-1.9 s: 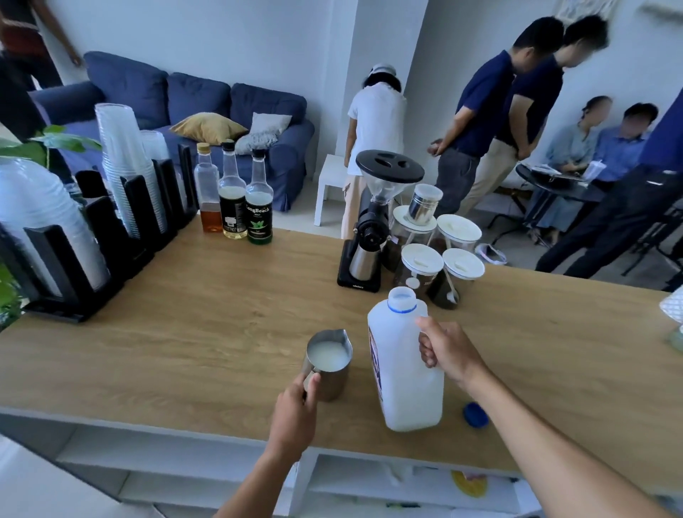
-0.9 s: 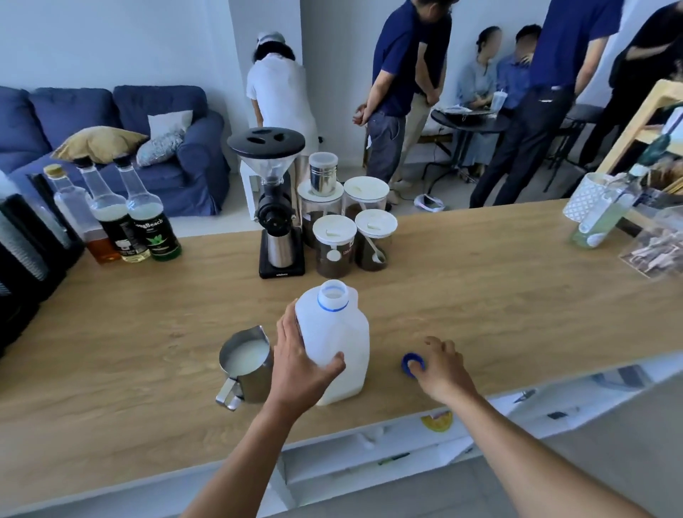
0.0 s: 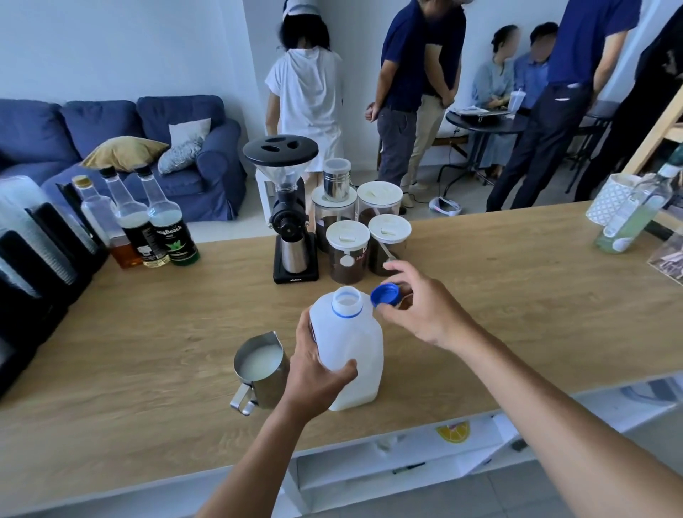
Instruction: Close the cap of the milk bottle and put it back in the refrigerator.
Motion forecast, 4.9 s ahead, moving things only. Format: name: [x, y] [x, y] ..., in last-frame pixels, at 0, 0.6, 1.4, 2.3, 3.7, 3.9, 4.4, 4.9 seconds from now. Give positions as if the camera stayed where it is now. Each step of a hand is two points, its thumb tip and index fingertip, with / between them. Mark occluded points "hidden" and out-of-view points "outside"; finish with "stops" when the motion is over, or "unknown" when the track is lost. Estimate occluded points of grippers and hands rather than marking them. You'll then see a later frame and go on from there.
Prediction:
white plastic milk bottle: [349, 348] [348, 357] [345, 356] [346, 356] outside outside hidden hidden
blue bottle cap: [385, 295] [344, 304] [343, 303] [351, 304] outside outside hidden hidden
left hand: [353, 365]/[328, 308] [353, 370]/[326, 305] [351, 369]/[322, 305] [353, 376]/[323, 309] outside outside unknown
right hand: [378, 309]/[382, 267] [340, 314]/[321, 289] [327, 317]/[331, 284] [359, 349]/[374, 309] outside outside unknown

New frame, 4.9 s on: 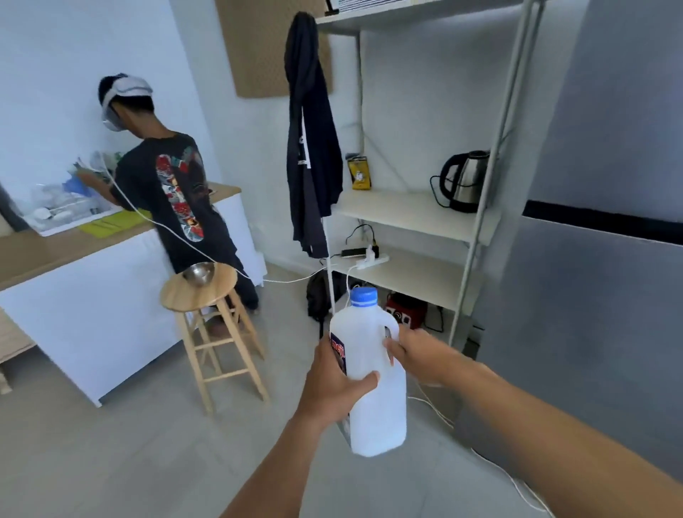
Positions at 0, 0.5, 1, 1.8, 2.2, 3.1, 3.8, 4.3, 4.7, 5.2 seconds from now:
white plastic milk bottle: [369, 374] [491, 328] [517, 276] [511, 258] [499, 258] [503, 318] outside outside outside outside
blue bottle cap: [364, 296] [504, 253] [530, 209] [526, 199] [512, 200] [545, 247] outside outside outside outside
grey lower refrigerator door: [582, 342] [582, 342] [582, 342] [660, 342] [655, 350] [645, 407] outside outside outside outside
left hand: [379, 377]/[347, 336] [502, 329]/[475, 291] [529, 273]/[494, 249] [523, 256]/[490, 235] [509, 257]/[478, 234] [514, 317]/[492, 275] outside outside outside outside
right hand: [385, 339]/[396, 351] [516, 299]/[520, 315] [565, 235]/[560, 250] [572, 230]/[571, 220] [569, 238]/[571, 234] [668, 345]/[648, 325] outside unknown

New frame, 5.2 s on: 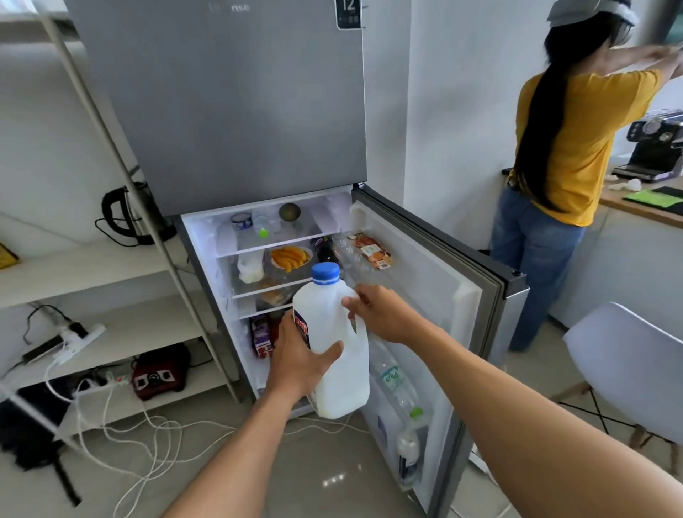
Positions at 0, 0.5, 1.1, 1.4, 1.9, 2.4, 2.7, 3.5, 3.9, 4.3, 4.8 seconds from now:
white plastic milk bottle: [333, 344] [324, 356] [338, 363] [349, 366] [364, 376] [374, 379] [368, 386] [368, 386] [368, 386] hidden hidden
blue bottle cap: [326, 272] [317, 324] [338, 357] [344, 364] [367, 368] [378, 371] [371, 365] hidden hidden hidden hidden
grey lower refrigerator door: [422, 342] [422, 342] [422, 342] [422, 342] [422, 342] [422, 342] [422, 342] [422, 342] [420, 335] [410, 330] [339, 311]
left hand: [345, 346]/[307, 312] [323, 371]/[308, 333] [332, 375]/[329, 345] [339, 374]/[340, 346] [351, 379]/[355, 350] [360, 380]/[365, 359] [352, 372]/[355, 364] [327, 280]/[324, 287] [366, 250]/[364, 255] [355, 258]/[354, 264] [271, 226]/[273, 221]
right hand: [344, 297]/[352, 312] [327, 339]/[335, 338] [338, 368]/[341, 367] [342, 370]/[346, 373] [355, 379]/[364, 380] [363, 384]/[373, 387] [360, 377]/[370, 381] [328, 274]/[328, 285] [413, 255]/[420, 241] [404, 251]/[403, 252] [315, 241]/[314, 243]

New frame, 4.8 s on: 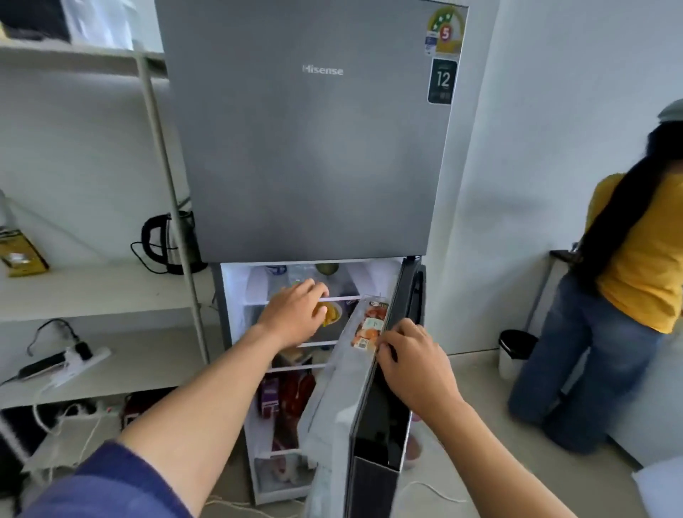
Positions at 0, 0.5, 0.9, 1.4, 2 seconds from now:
grey lower refrigerator door: [374, 401] [352, 363] [335, 366] [346, 361] [348, 365]
left hand: [324, 303]/[326, 296] [267, 244]/[274, 213] [263, 231]/[270, 203] stops
right hand: [380, 339]/[375, 336] [276, 344]/[287, 329] [258, 319]/[267, 317] [261, 291]/[256, 285] [262, 289]/[256, 280]

